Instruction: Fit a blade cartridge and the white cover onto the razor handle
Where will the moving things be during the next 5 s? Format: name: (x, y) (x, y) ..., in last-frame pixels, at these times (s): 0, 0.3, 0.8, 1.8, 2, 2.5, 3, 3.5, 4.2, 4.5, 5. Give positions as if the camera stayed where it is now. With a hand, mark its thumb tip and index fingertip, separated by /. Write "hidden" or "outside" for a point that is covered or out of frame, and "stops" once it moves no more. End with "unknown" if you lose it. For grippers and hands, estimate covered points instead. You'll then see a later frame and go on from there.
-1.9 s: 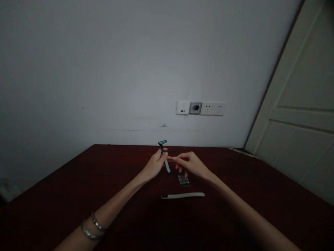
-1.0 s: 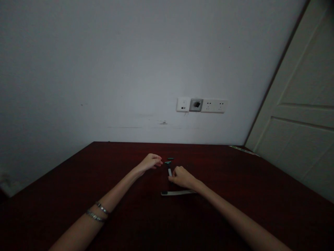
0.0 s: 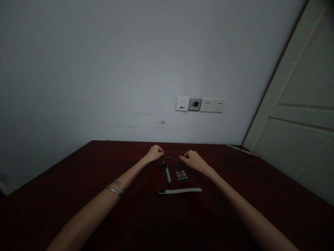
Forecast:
green blade cartridge: (169, 158) (169, 158) (169, 157) (181, 163) (181, 164) (188, 166) (184, 171) (183, 173) hidden hidden hidden
left hand: (164, 154)/(165, 156) (168, 158)/(169, 159) (167, 158)/(168, 159) (179, 165)/(178, 164) (179, 165)/(178, 165) (181, 184)/(181, 164) (182, 182)/(182, 168) (181, 181)/(182, 170) (171, 147)/(172, 142) (163, 137)/(165, 136) (164, 139)/(166, 138)
right hand: (180, 157)/(184, 164) (186, 156)/(189, 163) (187, 157)/(189, 162) (183, 160)/(181, 162) (183, 163)/(180, 165) (189, 165)/(189, 167) (185, 171)/(184, 172) (185, 173)/(182, 174) (176, 167)/(176, 167) (166, 177)/(169, 173) (171, 172)/(172, 171)

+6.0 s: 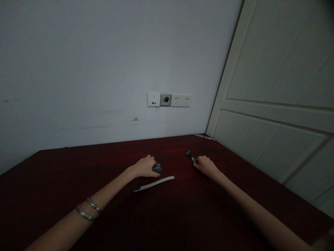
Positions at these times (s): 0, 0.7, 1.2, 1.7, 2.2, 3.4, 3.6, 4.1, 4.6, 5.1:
clear blade cartridge case: (157, 168) (158, 167) (171, 172) (191, 160) (204, 161) stops
long white brush: (154, 183) (154, 183) (154, 183) (154, 183) (158, 181) (172, 174) (177, 169) (214, 160) (212, 161) (213, 163)
left hand: (159, 176)/(155, 170) (158, 173)/(156, 167) (171, 181)/(168, 171) (166, 173)/(163, 168) (159, 184)/(159, 182) (171, 175)/(171, 175) (173, 171)/(175, 170) (166, 162)/(163, 163) (162, 162)/(158, 162) (140, 162)/(137, 156)
right hand: (195, 163)/(197, 166) (187, 167)/(185, 163) (176, 184)/(172, 166) (197, 167)/(190, 157) (209, 166)/(203, 158) (184, 181)/(185, 183) (189, 177)/(189, 179) (219, 167)/(221, 170) (217, 168)/(219, 171) (182, 163)/(180, 158)

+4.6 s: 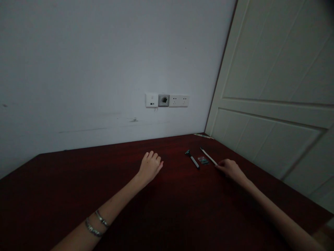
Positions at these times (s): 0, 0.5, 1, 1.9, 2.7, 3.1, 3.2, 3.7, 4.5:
black and grey razor handle: (194, 161) (194, 161) (194, 161) (194, 161) (194, 161) (194, 161) (194, 161) (193, 159) (177, 151)
green blade cartridge: (187, 152) (187, 152) (187, 152) (187, 152) (187, 152) (187, 152) (187, 152) (188, 152) (172, 141)
left hand: (162, 161)/(159, 162) (141, 163)/(137, 156) (135, 168)/(130, 163) unknown
right hand: (217, 166)/(219, 169) (182, 162)/(180, 157) (163, 166)/(160, 163) (164, 167)/(161, 163) (164, 167)/(161, 163) (175, 152)/(173, 148) (185, 147)/(183, 144) (194, 163)/(197, 161) (177, 155)/(180, 155)

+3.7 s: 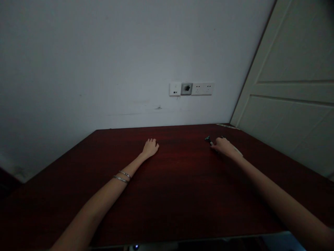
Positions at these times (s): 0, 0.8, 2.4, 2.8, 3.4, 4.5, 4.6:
black and grey razor handle: (212, 144) (196, 133) (164, 154) stops
green blade cartridge: (207, 138) (192, 125) (164, 144) stops
long white brush: (236, 150) (236, 150) (236, 150) (234, 148) (232, 146) (173, 158) (173, 157)
left hand: (158, 144)/(156, 142) (170, 136)/(170, 139) (165, 150)/(162, 152) (164, 150)/(161, 152) (163, 143)/(159, 148) (160, 141)/(157, 148) (160, 141)/(157, 147)
right hand: (213, 146)/(215, 146) (196, 135)/(198, 136) (230, 140)/(235, 143) unknown

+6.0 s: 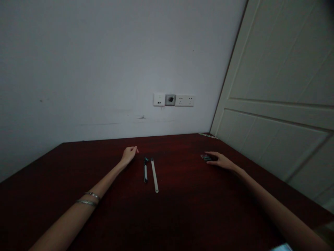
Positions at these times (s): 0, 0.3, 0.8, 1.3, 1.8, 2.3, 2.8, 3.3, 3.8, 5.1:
black and grey razor handle: (146, 172) (146, 172) (146, 172) (146, 172) (146, 172) (146, 172) (146, 172) (146, 172) (146, 173) (158, 160)
green blade cartridge: (147, 160) (147, 160) (147, 160) (147, 160) (147, 160) (147, 160) (147, 160) (147, 160) (147, 160) (163, 147)
clear blade cartridge case: (207, 158) (205, 157) (169, 161) (158, 165) stops
left hand: (137, 147)/(138, 153) (136, 146)/(137, 153) (134, 148)/(135, 155) (136, 150)/(137, 157) (138, 155)/(138, 157) (138, 160)/(137, 154) (138, 160)/(137, 154) (146, 168)/(143, 169) (148, 172)/(143, 172) (157, 161)/(152, 168)
right hand: (208, 162)/(205, 152) (207, 161)/(204, 151) (173, 165)/(170, 152) (163, 170)/(160, 157) (168, 161)/(165, 153) (182, 154)/(181, 151) (183, 154)/(181, 151) (183, 154)/(181, 151) (183, 154)/(181, 151) (159, 155)/(155, 157)

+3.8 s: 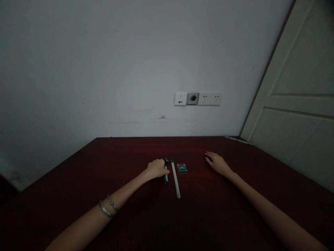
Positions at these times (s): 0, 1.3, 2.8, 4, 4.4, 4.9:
black and grey razor handle: (166, 173) (181, 163) (179, 171) (181, 174) (181, 174) (183, 161)
green blade cartridge: (167, 160) (185, 148) (176, 157) (162, 160) stops
left hand: (168, 172)/(164, 172) (180, 164)/(175, 170) (173, 146)/(183, 150) (164, 148)/(169, 152) (163, 146)/(168, 152) (164, 140)/(166, 145)
right hand: (206, 158)/(204, 154) (183, 157)/(177, 158) (179, 162)/(174, 175) (180, 163)/(178, 177) (178, 164)/(174, 174) (181, 156)/(177, 155)

